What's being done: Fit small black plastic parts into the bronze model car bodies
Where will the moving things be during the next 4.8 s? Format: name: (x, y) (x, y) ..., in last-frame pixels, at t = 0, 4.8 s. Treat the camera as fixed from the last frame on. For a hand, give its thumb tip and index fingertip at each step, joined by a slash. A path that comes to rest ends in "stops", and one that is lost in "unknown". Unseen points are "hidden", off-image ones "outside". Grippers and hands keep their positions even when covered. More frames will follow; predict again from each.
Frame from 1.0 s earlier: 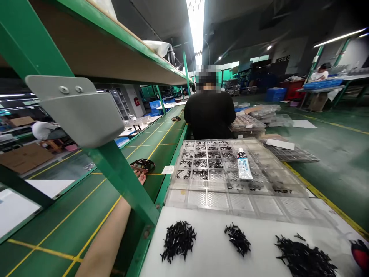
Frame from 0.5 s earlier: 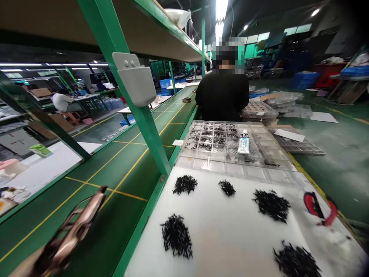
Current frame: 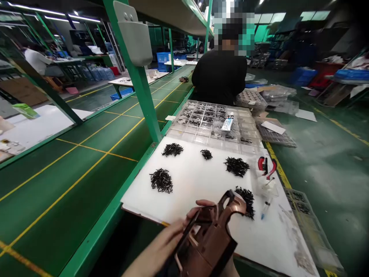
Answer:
bronze model car body: (209, 237) (217, 212)
left hand: (176, 235)/(184, 216) (218, 198)/(225, 212)

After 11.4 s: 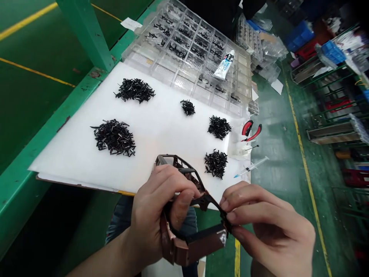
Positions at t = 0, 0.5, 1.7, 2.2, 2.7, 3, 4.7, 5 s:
bronze model car body: (190, 212) (193, 219) (152, 188) (140, 186) (166, 212) (184, 222) (208, 210) (208, 210)
small black plastic part: (227, 222) (228, 236) hidden hidden hidden hidden hidden hidden
small black plastic part: hidden hidden hidden hidden (169, 174) (189, 190) hidden hidden
left hand: (189, 187)/(199, 203) (190, 208)/(199, 216) (149, 202)/(163, 207) (137, 198)/(158, 202) (160, 193)/(172, 206) (189, 197)/(191, 218) (222, 208)/(235, 215) (224, 211)/(239, 219)
right hand: (226, 225)/(228, 227) (233, 237)/(228, 221) (151, 102)/(150, 105) (100, 94)/(101, 96) (170, 171)/(171, 172) (194, 191)/(177, 189) unknown

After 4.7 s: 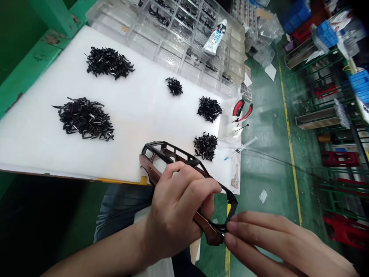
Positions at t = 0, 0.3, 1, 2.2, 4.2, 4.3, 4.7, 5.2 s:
bronze model car body: (189, 189) (189, 189) (189, 191) (186, 192) (207, 219) (205, 218) (186, 196) (177, 149)
left hand: (205, 186)/(217, 191) (207, 189)/(221, 195) (207, 194)/(219, 200) (210, 190)/(222, 194) (142, 222)/(172, 159) (141, 217)/(171, 157) (156, 216)/(166, 149) (122, 142)/(72, 101)

